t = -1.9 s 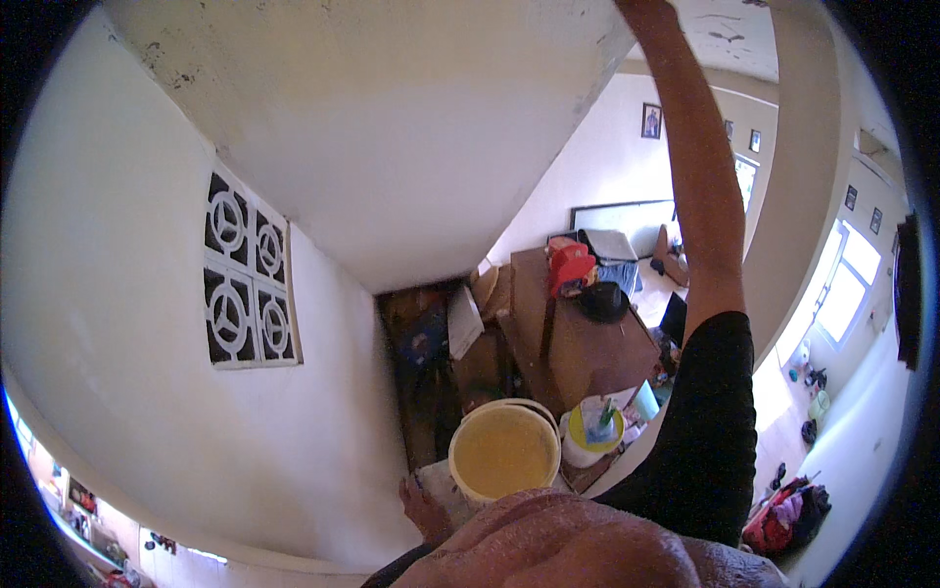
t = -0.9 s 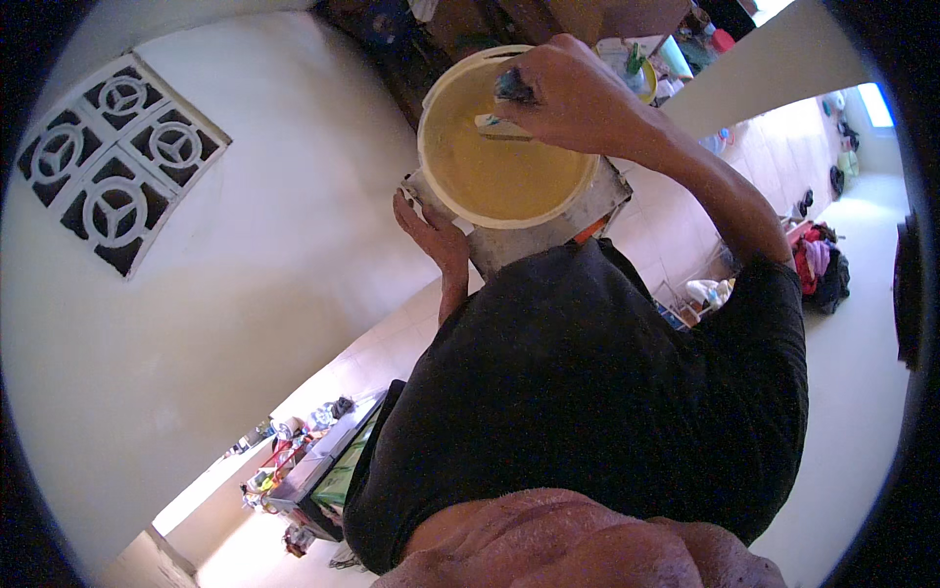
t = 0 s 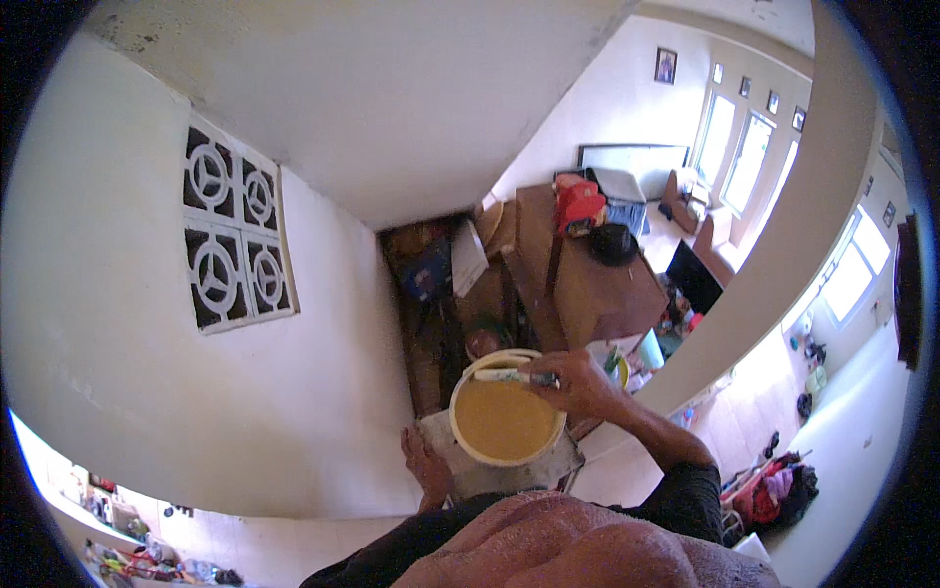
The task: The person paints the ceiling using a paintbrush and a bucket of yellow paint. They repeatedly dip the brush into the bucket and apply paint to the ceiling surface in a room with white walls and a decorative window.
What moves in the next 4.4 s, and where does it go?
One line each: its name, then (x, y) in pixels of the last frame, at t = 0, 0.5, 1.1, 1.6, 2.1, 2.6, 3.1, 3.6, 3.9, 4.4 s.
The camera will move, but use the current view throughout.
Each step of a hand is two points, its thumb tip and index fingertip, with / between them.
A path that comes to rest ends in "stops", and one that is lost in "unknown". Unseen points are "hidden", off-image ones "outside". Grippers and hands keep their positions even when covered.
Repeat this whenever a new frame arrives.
white paintbrush with blue-green handle: (511, 376) (512, 417) (535, 387) (528, 380) outside hidden outside outside outside outside
right hand: (530, 387)/(527, 372) (531, 396)/(533, 388) (549, 407)/(555, 383) (547, 392)/(550, 371) outside unknown

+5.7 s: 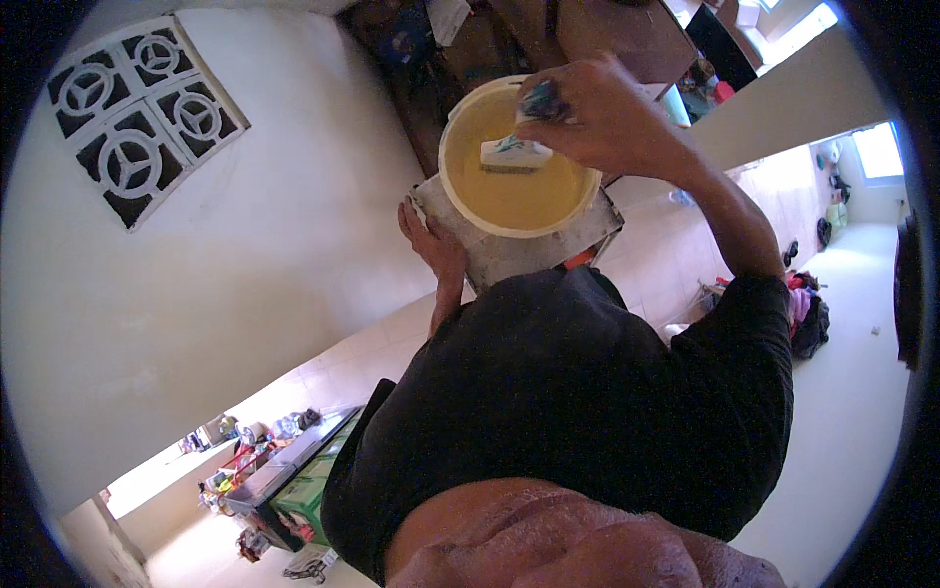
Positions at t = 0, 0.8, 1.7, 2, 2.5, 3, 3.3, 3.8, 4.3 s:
white paintbrush with blue-green handle: (520, 140) (506, 167) hidden hidden hidden hidden hidden hidden hidden

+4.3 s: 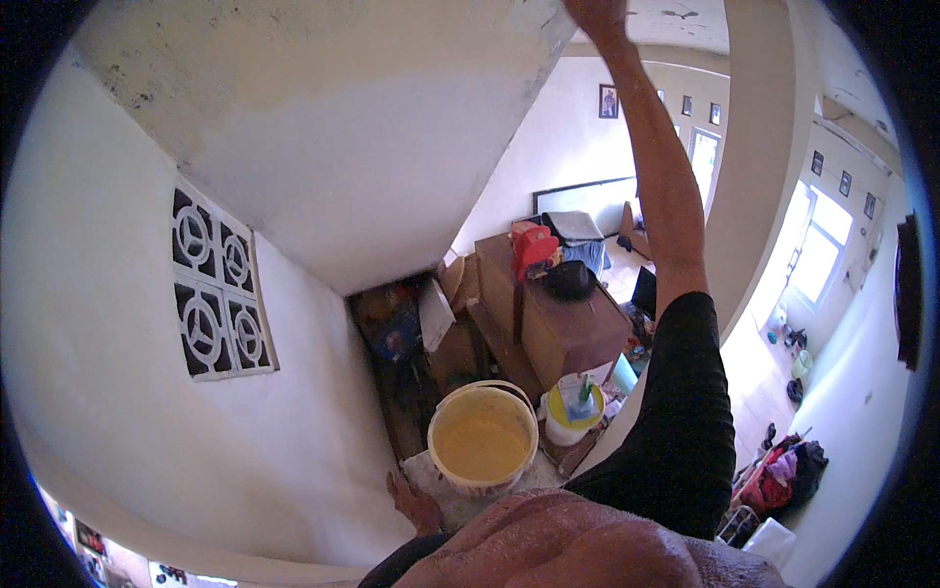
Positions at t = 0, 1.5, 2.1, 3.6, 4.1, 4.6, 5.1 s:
white paintbrush with blue-green handle: hidden (485, 426) (487, 406) (674, 3) outside outside (543, 45)
right hand: outside (484, 422)/(499, 413) (503, 422)/(499, 405) (665, 6)/outside (572, 2)/outside outside (553, 49)/(550, 39)

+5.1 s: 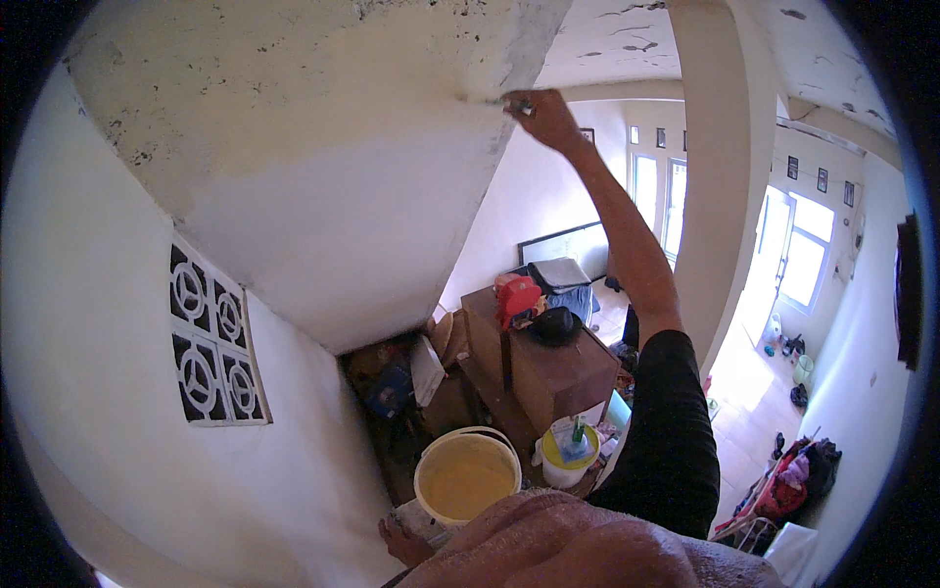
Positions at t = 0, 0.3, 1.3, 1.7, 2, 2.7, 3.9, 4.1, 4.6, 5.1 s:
white paintbrush with blue-green handle: (499, 101) (554, 39) (480, 114) (498, 266) (480, 447) (460, 485) (473, 452) (490, 441) (472, 458) (560, 140)
right hand: (509, 104)/(506, 95) (539, 41)/(545, 25) (494, 139)/(495, 126) (514, 256)/(519, 249) (483, 431)/(489, 418) (458, 469)/(482, 465) (490, 458)/(486, 444) (504, 461)/(497, 438) (490, 464)/(489, 450) (576, 167)/(580, 143)

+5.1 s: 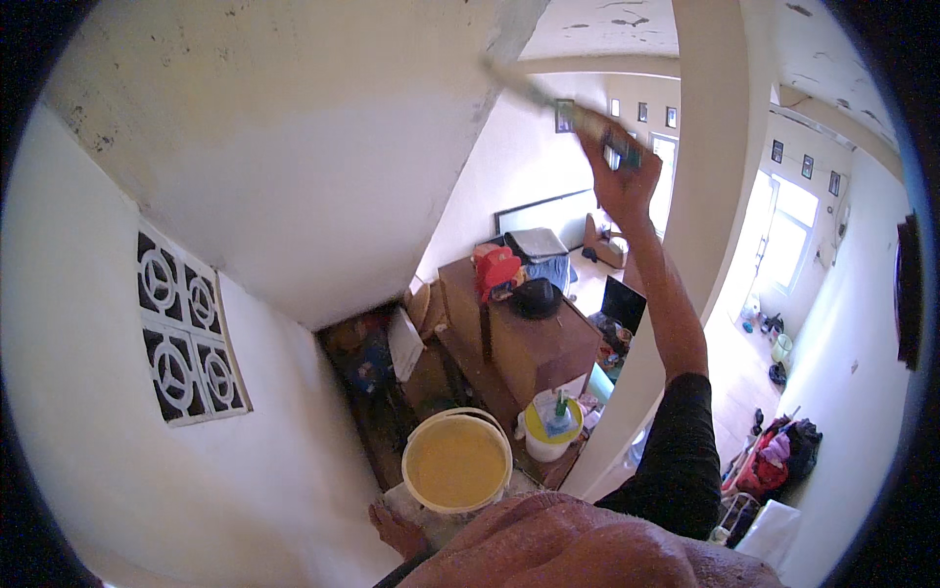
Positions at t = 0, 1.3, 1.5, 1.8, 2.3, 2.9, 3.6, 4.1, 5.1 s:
white paintbrush with blue-green handle: (561, 107) (555, 28) (500, 72) (504, 69) (511, 62) (494, 164) (462, 337) (456, 450) (478, 431)
right hand: (577, 137)/(582, 113) (544, 6)/outside (503, 83)/(503, 70) (519, 14)/(518, 10) (505, 65)/(511, 49) outside (476, 328)/(473, 311) (453, 452)/(466, 440) (495, 430)/(488, 418)

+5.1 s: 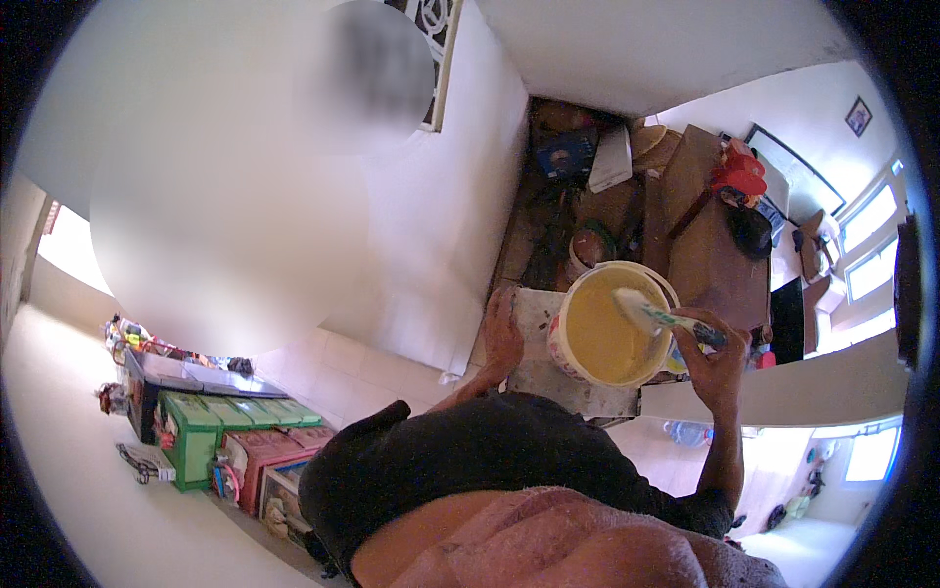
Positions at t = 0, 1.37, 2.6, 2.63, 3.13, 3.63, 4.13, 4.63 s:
white paintbrush with blue-green handle: (661, 316) hidden hidden hidden hidden hidden hidden (797, 167)

